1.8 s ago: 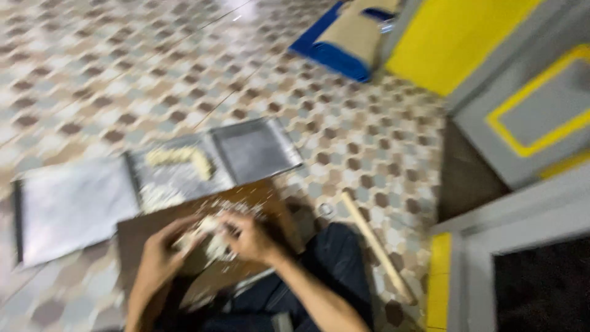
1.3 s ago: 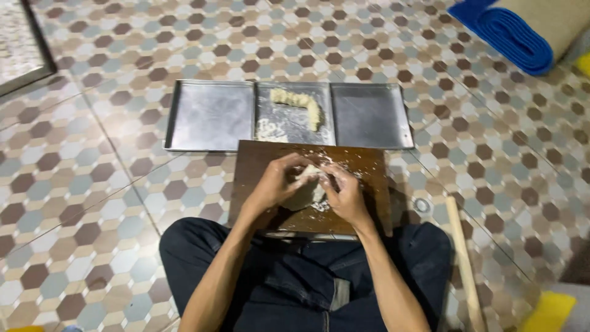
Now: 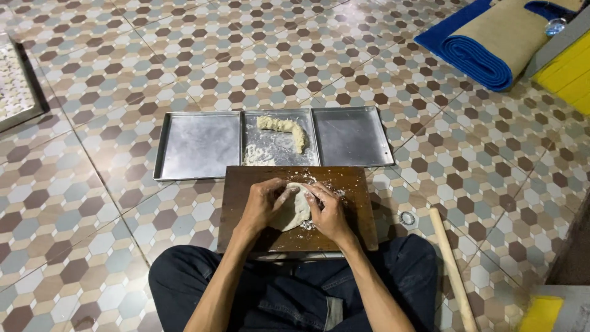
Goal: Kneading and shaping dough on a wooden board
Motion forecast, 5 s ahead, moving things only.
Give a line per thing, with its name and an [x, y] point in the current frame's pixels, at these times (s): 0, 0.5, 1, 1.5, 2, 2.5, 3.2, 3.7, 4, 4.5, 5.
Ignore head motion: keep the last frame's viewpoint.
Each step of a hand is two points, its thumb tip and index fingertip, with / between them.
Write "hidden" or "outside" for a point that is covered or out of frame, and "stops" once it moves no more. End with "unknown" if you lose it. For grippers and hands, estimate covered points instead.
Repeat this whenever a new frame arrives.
flattened piece of pale dough: [294, 207] [291, 206] [289, 205] [289, 219] [293, 220] [292, 217] [290, 215] [290, 215] [292, 217] [295, 199] [294, 210]
left hand: [292, 194]/[291, 191] [283, 198]/[288, 186] [288, 197]/[290, 189] [291, 205]/[288, 199] [295, 199]/[299, 192] [291, 197]/[292, 185] [285, 204]/[291, 200] [291, 205]/[294, 196] [291, 205]/[294, 201] [289, 194]/[293, 194] [293, 198]/[291, 195]
right hand: [305, 195]/[300, 189] [301, 191]/[297, 179] [301, 197]/[298, 192] [301, 205]/[297, 201] [301, 202]/[296, 194] [306, 200]/[303, 181] [304, 203]/[305, 182] [304, 200]/[304, 201] [302, 199]/[299, 195] [304, 201]/[300, 187] [302, 201]/[299, 200]

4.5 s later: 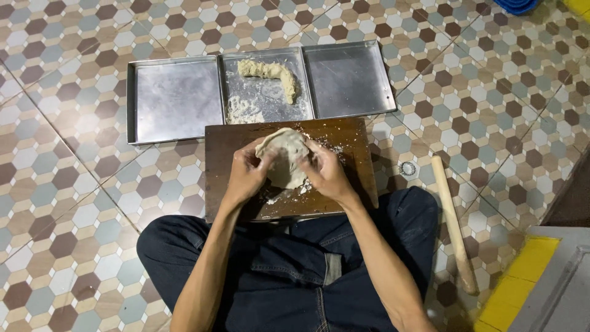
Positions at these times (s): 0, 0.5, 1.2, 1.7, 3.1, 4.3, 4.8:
flattened piece of pale dough: [285, 158] [286, 169] [289, 171] [292, 171] [289, 170] [283, 166] [290, 168]
left hand: [278, 152]/[282, 153] [284, 156]/[281, 153] [288, 161]/[281, 167] [287, 161]/[290, 158] [282, 146]/[285, 149] [289, 171]/[282, 163] [291, 163]/[279, 176]
right hand: [296, 159]/[290, 144] [294, 159]/[291, 157] [300, 157]/[296, 152] [297, 157]/[291, 148] [297, 164]/[295, 146] [298, 164]/[295, 160] [301, 152]/[295, 150]

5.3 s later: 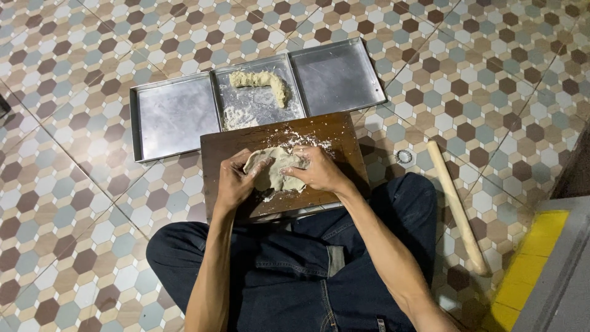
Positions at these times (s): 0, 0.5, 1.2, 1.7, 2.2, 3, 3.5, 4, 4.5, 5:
left hand: [267, 164]/[262, 173] [271, 173]/[267, 156] [264, 170]/[257, 141] [274, 170]/[268, 179] [261, 150]/[268, 151] [276, 172]/[270, 161] [268, 160]/[272, 160] [266, 151]/[267, 165] [269, 155]/[271, 158] [274, 176]/[269, 176]
right hand: [283, 173]/[288, 170] [280, 171]/[280, 163] [280, 161]/[277, 163] [285, 156]/[285, 164] [289, 150]/[294, 167] [289, 163]/[293, 154] [292, 167]/[292, 163] [285, 161]/[283, 161] [280, 176]/[280, 167] [283, 174]/[283, 165]

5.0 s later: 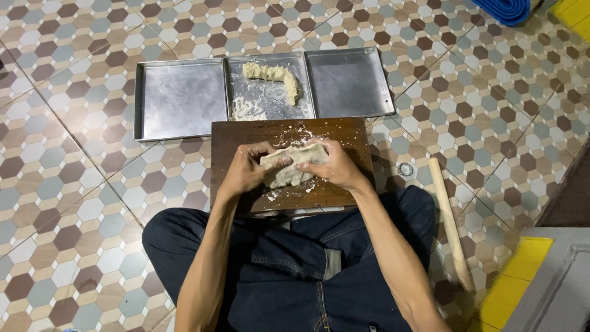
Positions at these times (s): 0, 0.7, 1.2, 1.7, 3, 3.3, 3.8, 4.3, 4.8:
flattened piece of pale dough: [292, 163] [296, 161] [290, 153] [293, 166] [285, 161] [289, 160] [289, 160] [296, 154] [313, 146]
left hand: [288, 168]/[283, 167] [292, 156]/[289, 154] [279, 147]/[283, 139] [281, 144]/[277, 166] [259, 130]/[267, 161] [292, 162]/[284, 161] [282, 147]/[274, 169] [279, 160]/[281, 153] [281, 176]/[282, 175]
right hand: [296, 167]/[297, 158] [303, 156]/[297, 140] [300, 140]/[297, 133] [297, 145]/[291, 148] [289, 134]/[282, 130] [295, 144]/[296, 123] [297, 159]/[298, 142] [297, 158]/[300, 146] [315, 146]/[318, 136]

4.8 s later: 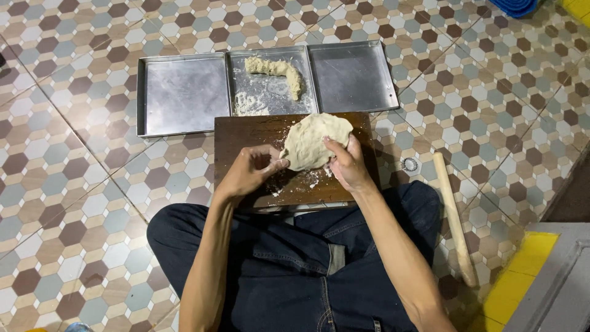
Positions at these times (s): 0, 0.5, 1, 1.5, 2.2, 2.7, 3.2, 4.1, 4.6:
flattened piece of pale dough: [315, 141] [314, 148] [311, 145] [306, 147] [298, 160] [297, 162] [294, 151] [287, 153] [289, 155]
left hand: [284, 172]/[285, 170] [285, 154]/[286, 162] [299, 164]/[293, 163] [291, 161]/[293, 152] [295, 153]/[290, 150] [290, 145]/[291, 150] [288, 137]/[288, 135] [281, 131]/[280, 134] [287, 136]/[280, 144]
right hand: [318, 140]/[320, 130] [320, 153]/[325, 141] [318, 154]/[326, 146] [321, 143]/[318, 136] [303, 141]/[302, 150] [294, 143]/[296, 145] [294, 140]/[286, 128] [303, 140]/[301, 125] [303, 134]/[307, 140]

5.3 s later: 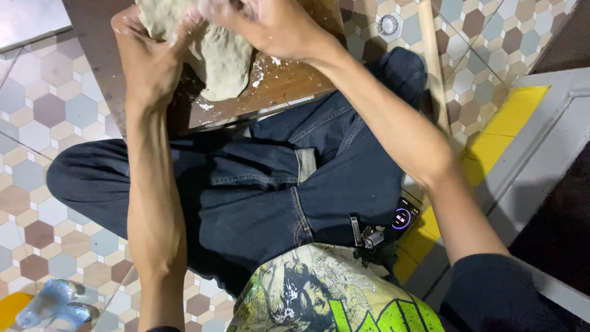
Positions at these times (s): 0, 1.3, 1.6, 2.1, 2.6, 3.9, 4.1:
flattened piece of pale dough: [205, 44] [210, 31] [198, 19] [214, 26] [215, 41] [219, 34] [217, 35]
left hand: [203, 18]/[197, 19] [207, 24]/[201, 22] [184, 3]/[185, 2] [163, 23]/[180, 3] [210, 12]/[210, 14] [209, 5]/[198, 24] [211, 12]/[201, 26]

